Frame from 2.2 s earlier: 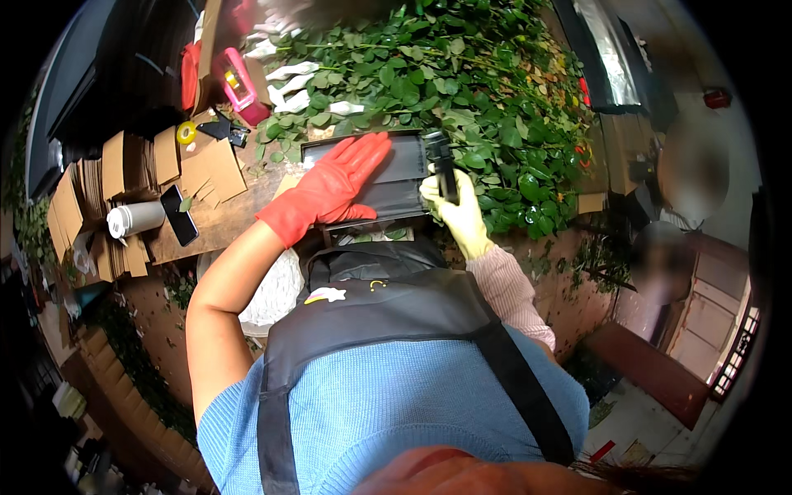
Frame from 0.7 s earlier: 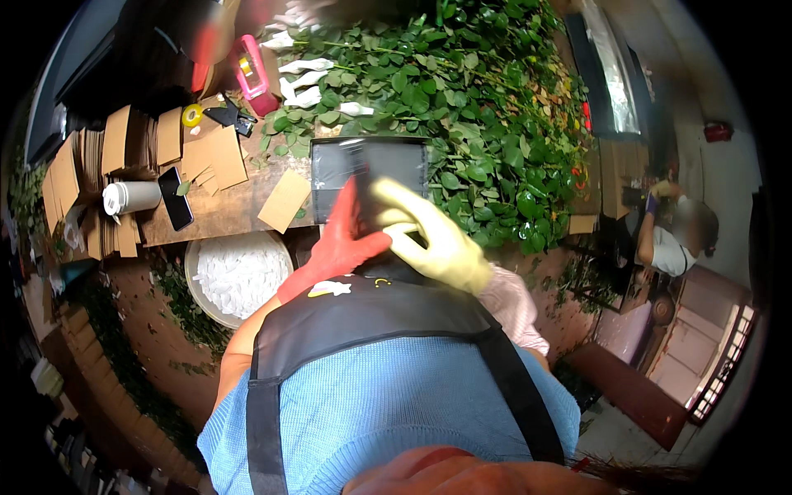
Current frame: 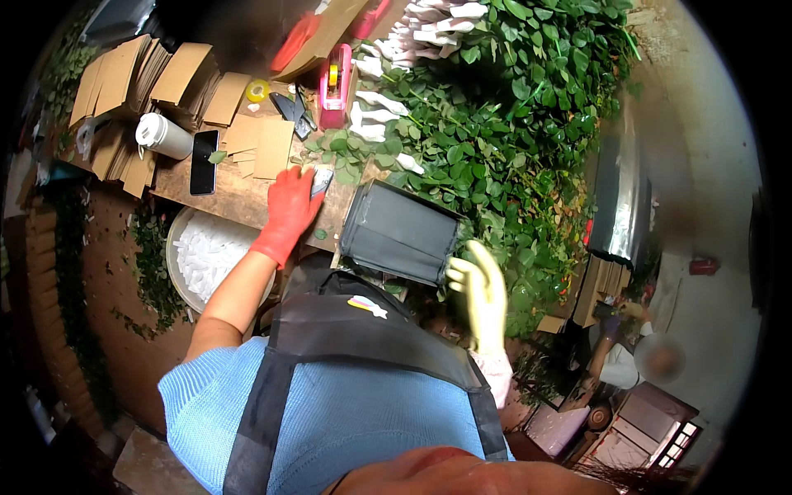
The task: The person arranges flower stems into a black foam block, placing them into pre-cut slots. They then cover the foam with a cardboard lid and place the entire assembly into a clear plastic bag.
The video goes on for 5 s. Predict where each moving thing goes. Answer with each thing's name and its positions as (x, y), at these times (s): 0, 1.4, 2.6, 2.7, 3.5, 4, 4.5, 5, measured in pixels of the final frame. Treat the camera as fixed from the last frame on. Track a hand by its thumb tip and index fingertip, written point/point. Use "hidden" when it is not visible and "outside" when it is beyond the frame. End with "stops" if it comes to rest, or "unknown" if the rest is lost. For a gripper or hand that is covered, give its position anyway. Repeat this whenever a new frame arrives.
rose bouquet in black wrap: (401, 233) (401, 233) (401, 233) (401, 233) (373, 231) (425, 228) (425, 228) (479, 309)
left hand: (322, 192)/(311, 160) (372, 245)/(343, 244) (329, 120)/(329, 131) (331, 129)/(331, 135) (455, 194)/(457, 183) (285, 182)/(286, 178) (286, 217)/(287, 208) (438, 233)/(488, 252)
right hand: (467, 271)/(471, 248) (450, 256)/(450, 225) (339, 205)/(334, 215) (343, 204)/(333, 216) (407, 268)/(391, 278) (403, 291)/(393, 266) (316, 248)/(351, 247) (498, 371)/(463, 383)

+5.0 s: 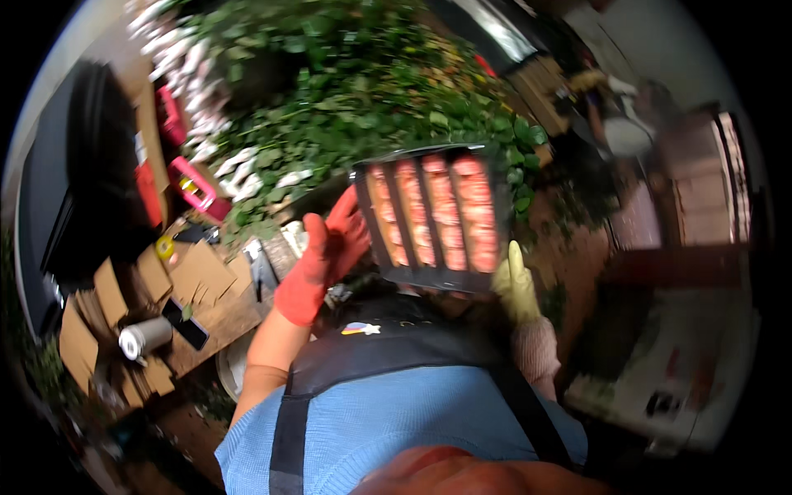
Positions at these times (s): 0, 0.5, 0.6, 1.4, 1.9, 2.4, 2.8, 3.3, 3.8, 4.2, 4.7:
rose bouquet in black wrap: (429, 217) (586, 304) (594, 300) (580, 302) (567, 302) (556, 305) (552, 308) (552, 314) (516, 304) (492, 276) (494, 248)
left hand: (311, 211)/(382, 173) (617, 219)/(625, 262) (619, 215)/(633, 257) (582, 241)/(593, 269) (574, 245)/(585, 273) (567, 241)/(581, 271) (559, 243)/(568, 274) (555, 251)/(560, 275) (522, 272)/(510, 279) (489, 258)/(485, 255) (449, 274)/(426, 269)
right hand: (509, 241)/(492, 280) (601, 288)/(584, 294) (610, 300)/(596, 301) (574, 319)/(575, 308) (553, 325)/(563, 305) (568, 323)/(566, 306) (547, 322)/(553, 304) (550, 310)/(564, 299) (513, 304)/(519, 297) (498, 278)/(494, 276) (463, 275)/(448, 265)

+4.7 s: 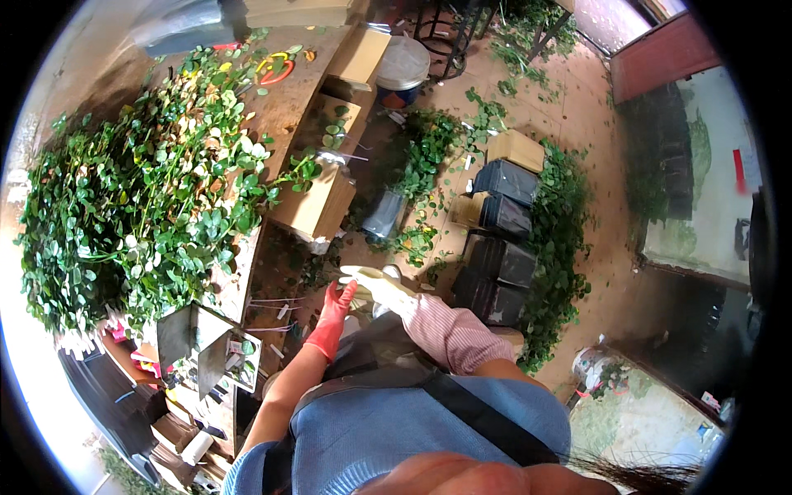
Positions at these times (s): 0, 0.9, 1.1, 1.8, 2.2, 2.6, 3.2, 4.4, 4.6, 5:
black corrugated wrapping sheet: hidden (123, 460) (123, 460) (124, 453) (116, 466) (101, 422) (123, 389) (197, 364) (193, 358) (171, 313)
left hand: (350, 281)/(342, 276) (231, 411)/(230, 383) (184, 437)/(177, 430) (151, 453)/(143, 455) (106, 477)/(100, 480) (127, 434)/(112, 460) (157, 384)/(176, 378) (243, 333)/(214, 315) (244, 332)/(214, 312) (232, 323)/(209, 306)
right hand: (361, 275)/(346, 269) (179, 389)/(176, 383) (213, 394)/(193, 377) (227, 375)/(213, 367) (196, 415)/(166, 395) (96, 402)/(72, 385) (78, 344)/(73, 347) (187, 344)/(166, 340) (226, 368)/(214, 360) (193, 399)/(188, 406)

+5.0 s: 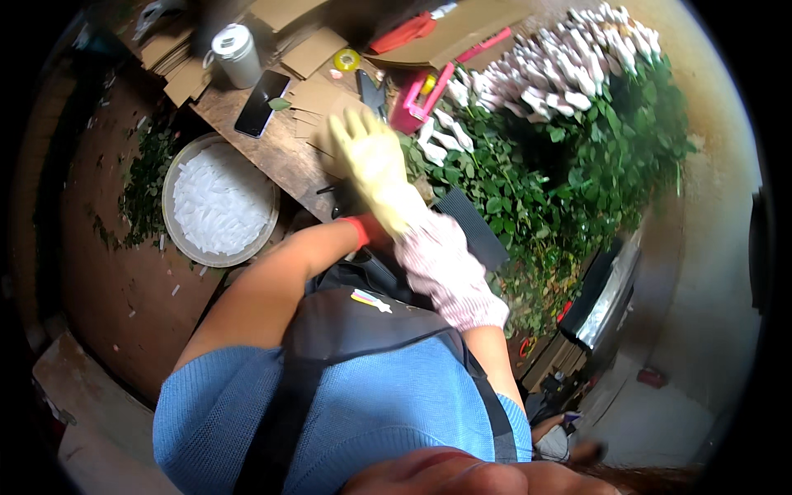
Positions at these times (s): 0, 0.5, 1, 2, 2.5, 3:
black corrugated wrapping sheet: (468, 229) (461, 231) (448, 242) (453, 261) stops
small brown cardboard piece: (328, 124) (378, 206) (399, 234) (390, 231) (432, 246) (432, 246)
rose stem with white bud sleeve: hidden hidden hidden (441, 195) (494, 226) (440, 291)
left hand: (405, 258)/(429, 234) (403, 256)/(423, 237) (364, 228)/(390, 210) (357, 241)/(390, 220) (412, 261)/(442, 228) (457, 310)/(485, 297)
right hand: (348, 150)/(337, 122) (390, 219)/(386, 201) (406, 239)/(401, 245) (463, 287)/(470, 284) (511, 333)/(513, 317) (472, 336)/(470, 316)

